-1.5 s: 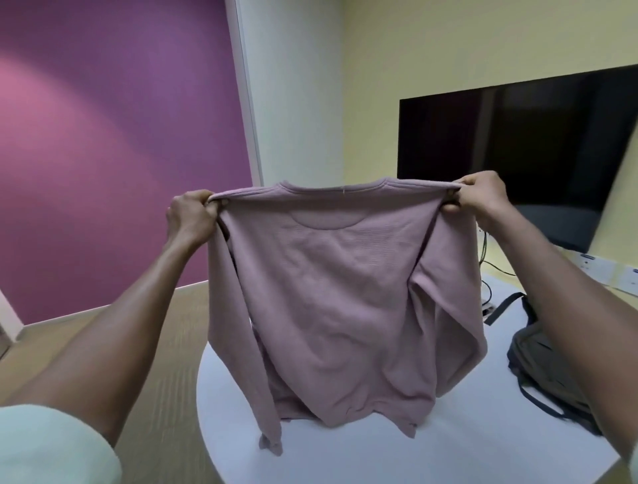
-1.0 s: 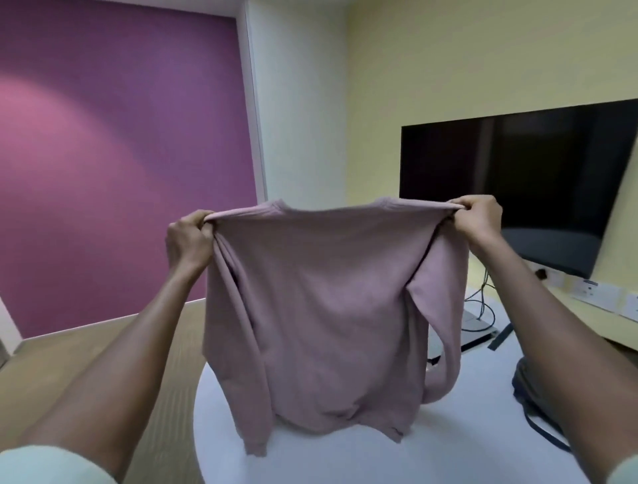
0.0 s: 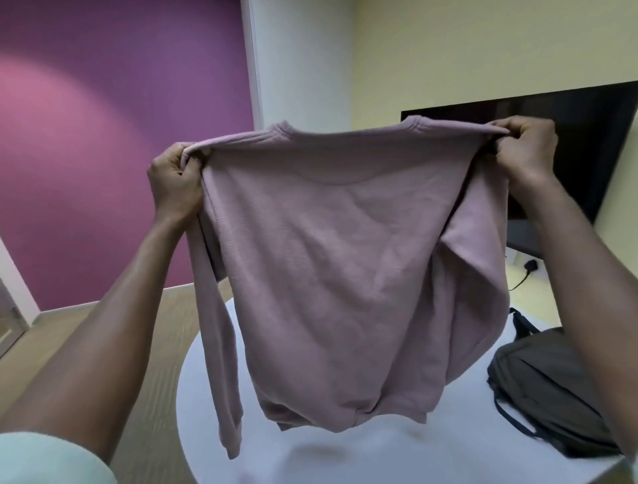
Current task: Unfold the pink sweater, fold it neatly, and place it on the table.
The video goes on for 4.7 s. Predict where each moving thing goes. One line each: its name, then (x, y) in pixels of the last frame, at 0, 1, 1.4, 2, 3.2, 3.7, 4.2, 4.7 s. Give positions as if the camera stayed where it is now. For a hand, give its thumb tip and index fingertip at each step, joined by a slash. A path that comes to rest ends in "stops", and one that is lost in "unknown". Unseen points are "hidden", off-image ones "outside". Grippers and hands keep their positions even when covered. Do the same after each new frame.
pink sweater: (344, 271) (316, 333) (303, 333) (307, 358) (309, 364) (309, 357) (311, 370) (309, 360)
left hand: (200, 151)/(208, 154) (234, 267)/(231, 273) (229, 283)/(226, 283) (269, 332)/(268, 332) (273, 439)/(268, 449) (251, 422)/(256, 430) outside/(255, 458) (267, 429)/(263, 440)
right hand: (502, 147)/(482, 128) (379, 251)/(377, 253) (340, 263)/(342, 258) (342, 319)/(339, 317) (396, 411)/(402, 411) (410, 386)/(405, 378) (409, 438)/(410, 412) (398, 374)/(399, 369)

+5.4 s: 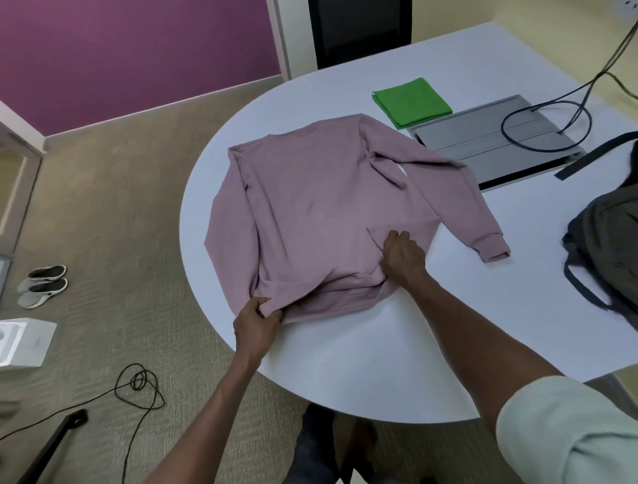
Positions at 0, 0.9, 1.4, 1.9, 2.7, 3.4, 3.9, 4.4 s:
pink sweater: (324, 218) (329, 229) (330, 234) (333, 235) (306, 233) (300, 220) (307, 208) (307, 212)
left hand: (279, 309)/(274, 302) (295, 333)/(273, 330) (279, 345)/(270, 342) (313, 353)/(308, 325) (173, 283)/(175, 298) (63, 187)/(72, 188) (126, 167)/(129, 165) (211, 173)/(199, 161)
right hand: (391, 247)/(396, 242) (440, 286)/(452, 295) (451, 293)/(449, 283) (378, 336)/(382, 303) (216, 272)/(233, 270) (182, 219)/(199, 206) (219, 203)/(230, 195) (244, 222)/(242, 225)

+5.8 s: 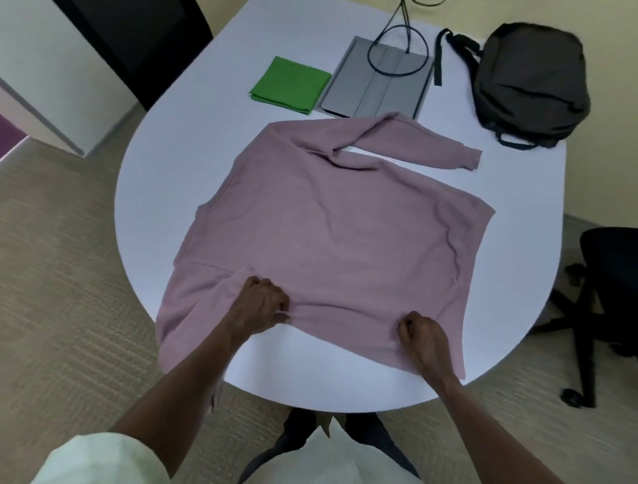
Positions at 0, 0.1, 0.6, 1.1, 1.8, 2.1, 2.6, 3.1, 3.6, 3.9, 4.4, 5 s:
left hand: (289, 322)/(278, 313) (303, 320)/(282, 309) (300, 322)/(299, 314) (301, 323)/(301, 316) (327, 319)/(317, 297) (329, 324)/(316, 283) (324, 285)/(319, 268) (342, 188)/(350, 182) (337, 160)/(332, 153) (337, 129)/(333, 125) (347, 139)/(339, 137) (350, 143)/(350, 131)
right hand: (409, 325)/(411, 334) (428, 322)/(426, 327) (449, 336)/(459, 343) (433, 354)/(437, 364) (445, 350)/(444, 344) (422, 360)/(430, 367) (454, 283)/(450, 294) (472, 216)/(469, 216) (463, 216)/(464, 212) (490, 193)/(485, 195) (480, 201)/(476, 197) (468, 185)/(472, 179)

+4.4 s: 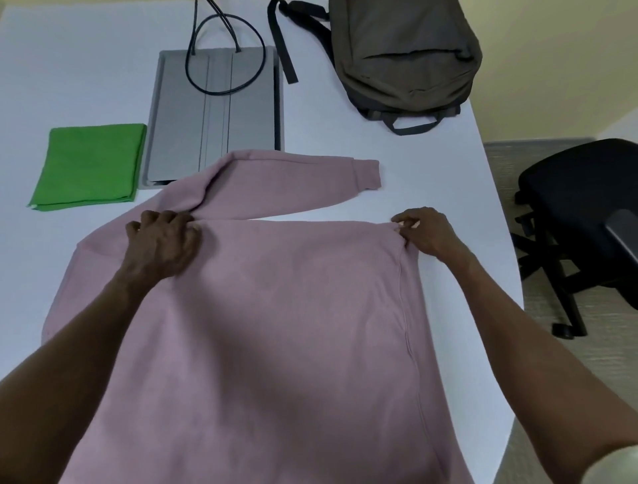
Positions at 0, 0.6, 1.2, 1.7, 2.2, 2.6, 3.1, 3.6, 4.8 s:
left hand: (192, 227)/(185, 222) (197, 236)/(189, 217) (202, 317)/(168, 288) (96, 351)/(67, 328) (187, 368)/(157, 332) (245, 443)/(215, 385) outside/(274, 430) (430, 477)/(404, 395) outside
right hand: (401, 230)/(394, 224) (377, 225)/(379, 212) (295, 318)/(296, 276) (305, 297)/(318, 256) (266, 366)/(277, 320) (351, 403)/(370, 357) (390, 409)/(408, 367) (393, 303)/(393, 273) outside

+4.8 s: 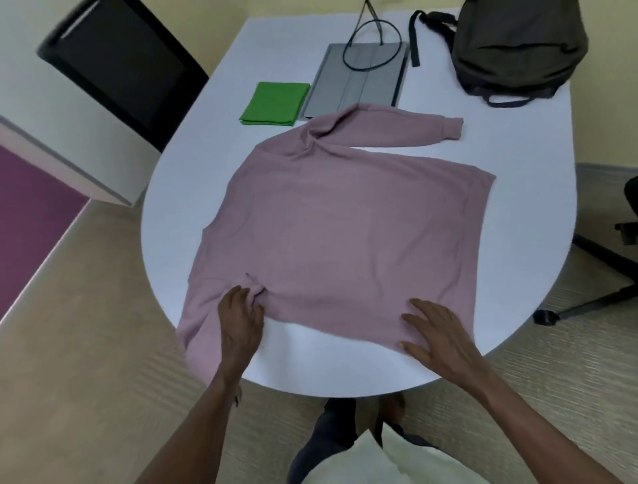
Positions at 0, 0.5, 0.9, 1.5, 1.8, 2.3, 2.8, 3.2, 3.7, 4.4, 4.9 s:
pink sweater: (339, 234) (340, 234) (333, 233) (337, 229) (338, 223) (340, 213) (347, 212) (340, 211) (338, 211) (329, 199) (348, 210)
left hand: (258, 304)/(249, 298) (241, 297)/(203, 286) (240, 305)/(227, 300) (194, 278)/(192, 282) (193, 246)/(191, 249) (219, 181)/(219, 186) (228, 198)/(220, 206) (222, 210)/(216, 213) (210, 202)/(214, 216) (243, 176)/(243, 175) (219, 224)/(209, 235)
right hand: (404, 344)/(408, 320) (434, 360)/(425, 341) (434, 357)/(423, 339) (449, 330)/(437, 318) (452, 298)/(444, 292) (459, 229)/(452, 235) (425, 263)/(434, 253) (297, 232)/(298, 230) (240, 210)/(247, 210) (255, 81)/(254, 79) (285, 237)/(279, 213)

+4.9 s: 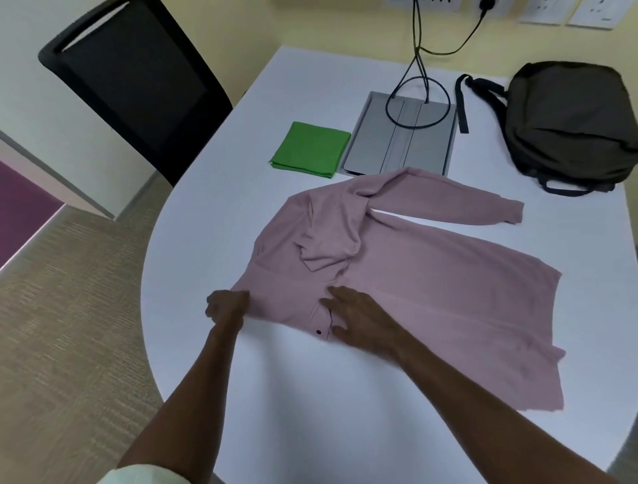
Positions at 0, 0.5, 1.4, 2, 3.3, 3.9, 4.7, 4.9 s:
left hand: (245, 294)/(228, 302) (273, 282)/(259, 275) (358, 336)/(336, 293) (359, 337)/(329, 293) (316, 248)/(311, 265) (293, 246)/(319, 253) (346, 286)/(321, 279) (346, 304)/(328, 282)
right hand: (332, 328)/(323, 294) (337, 345)/(340, 315) (481, 363)/(493, 333) (396, 345)/(407, 310) (345, 268)/(339, 256) (312, 251)/(322, 253) (542, 354)/(514, 352) (527, 354)/(524, 365)

